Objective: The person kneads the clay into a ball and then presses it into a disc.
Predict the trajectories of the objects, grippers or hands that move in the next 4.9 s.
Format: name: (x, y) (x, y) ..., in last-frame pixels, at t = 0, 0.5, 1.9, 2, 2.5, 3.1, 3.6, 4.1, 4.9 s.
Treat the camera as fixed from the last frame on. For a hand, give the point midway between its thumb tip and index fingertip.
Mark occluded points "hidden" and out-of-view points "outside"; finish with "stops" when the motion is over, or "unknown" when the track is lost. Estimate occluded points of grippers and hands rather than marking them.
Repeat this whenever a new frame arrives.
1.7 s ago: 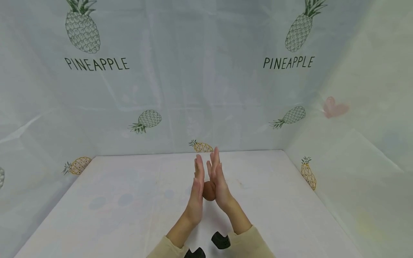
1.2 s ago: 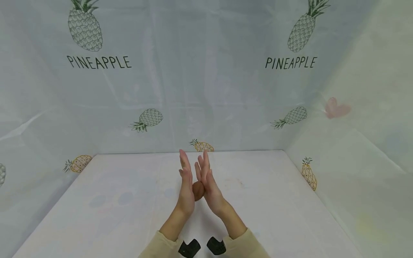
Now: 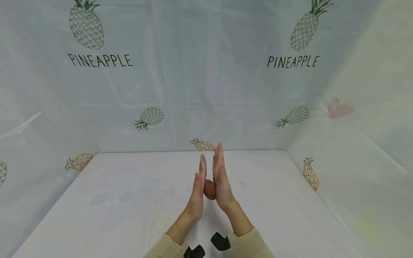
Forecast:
brown clay ball: (210, 189) (202, 190) (208, 189) (208, 189) (201, 190) (197, 189) (205, 189) (207, 190) (195, 190)
left hand: (201, 165) (190, 161) (198, 164) (198, 164) (188, 159) (184, 157) (195, 162) (196, 162) (179, 157)
right hand: (222, 153) (212, 158) (221, 153) (220, 153) (212, 158) (210, 158) (222, 154) (222, 155) (209, 159)

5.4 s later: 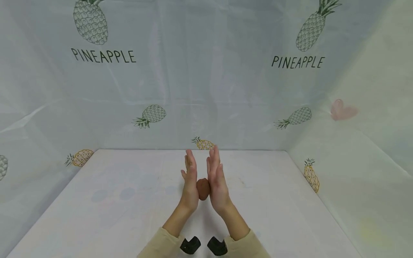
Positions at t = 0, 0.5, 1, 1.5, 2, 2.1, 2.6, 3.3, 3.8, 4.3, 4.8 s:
brown clay ball: (203, 188) (212, 189) (203, 190) (200, 188) (207, 190) (207, 190) (206, 190) (196, 189) (199, 191) (207, 192) (204, 192)
left hand: (190, 159) (202, 165) (190, 159) (185, 157) (195, 162) (196, 162) (194, 160) (180, 153) (184, 157) (196, 161) (191, 160)
right hand: (219, 155) (226, 152) (215, 157) (213, 157) (220, 154) (221, 153) (218, 155) (207, 160) (212, 159) (222, 154) (216, 157)

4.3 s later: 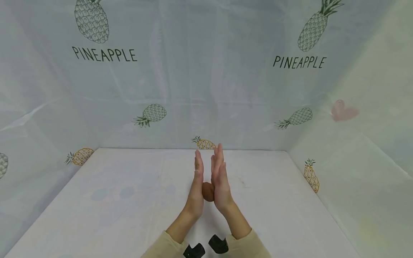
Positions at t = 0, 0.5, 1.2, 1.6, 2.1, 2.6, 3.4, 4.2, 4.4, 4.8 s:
right hand: (223, 154) (217, 157) (214, 158) (222, 155) (228, 153) (215, 157) (217, 157) (229, 152) (228, 152) (224, 154)

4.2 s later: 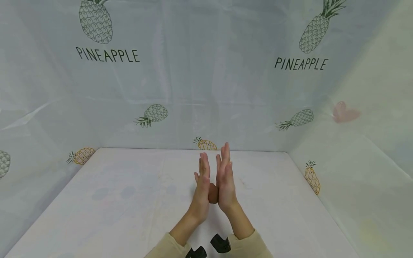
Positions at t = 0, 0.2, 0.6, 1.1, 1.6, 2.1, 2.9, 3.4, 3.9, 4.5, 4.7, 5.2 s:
brown clay ball: (213, 193) (213, 194) (211, 194) (202, 193) (198, 192) (207, 193) (211, 194) (206, 194) (199, 193) (205, 194) (209, 194) (215, 195)
left hand: (205, 165) (204, 166) (200, 164) (187, 156) (181, 155) (198, 161) (200, 164) (192, 159) (181, 155) (194, 160) (199, 162) (207, 167)
right hand: (230, 153) (229, 153) (225, 154) (215, 158) (211, 159) (220, 156) (226, 154) (218, 157) (212, 159) (220, 156) (225, 154) (232, 152)

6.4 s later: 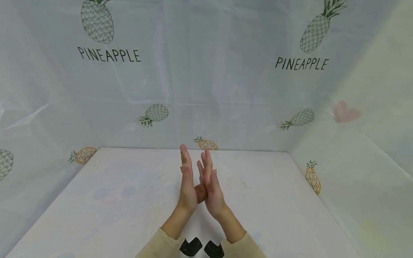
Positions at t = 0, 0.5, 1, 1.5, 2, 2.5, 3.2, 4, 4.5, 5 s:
brown clay ball: (201, 193) (198, 191) (207, 193) (212, 194) (208, 194) (200, 193) (196, 191) (207, 193) stops
left hand: (183, 155) (180, 155) (196, 161) (201, 163) (194, 161) (182, 155) (175, 154) (197, 162) (203, 164) (195, 161)
right hand: (212, 159) (212, 160) (222, 155) (227, 153) (221, 156) (212, 160) (209, 160) (221, 155) (225, 154) (220, 155)

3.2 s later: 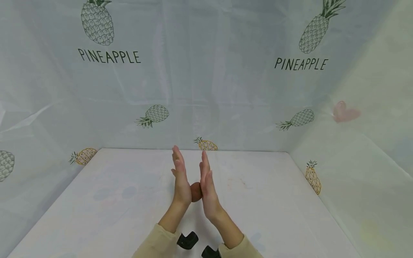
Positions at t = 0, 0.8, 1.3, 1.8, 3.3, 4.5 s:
brown clay ball: (196, 191) (207, 193) (210, 194) (207, 193) (206, 194) (201, 195)
left hand: (176, 154) (197, 162) (203, 165) (195, 161) (195, 159) (189, 156)
right hand: (209, 160) (221, 155) (225, 154) (220, 156) (218, 156) (210, 160)

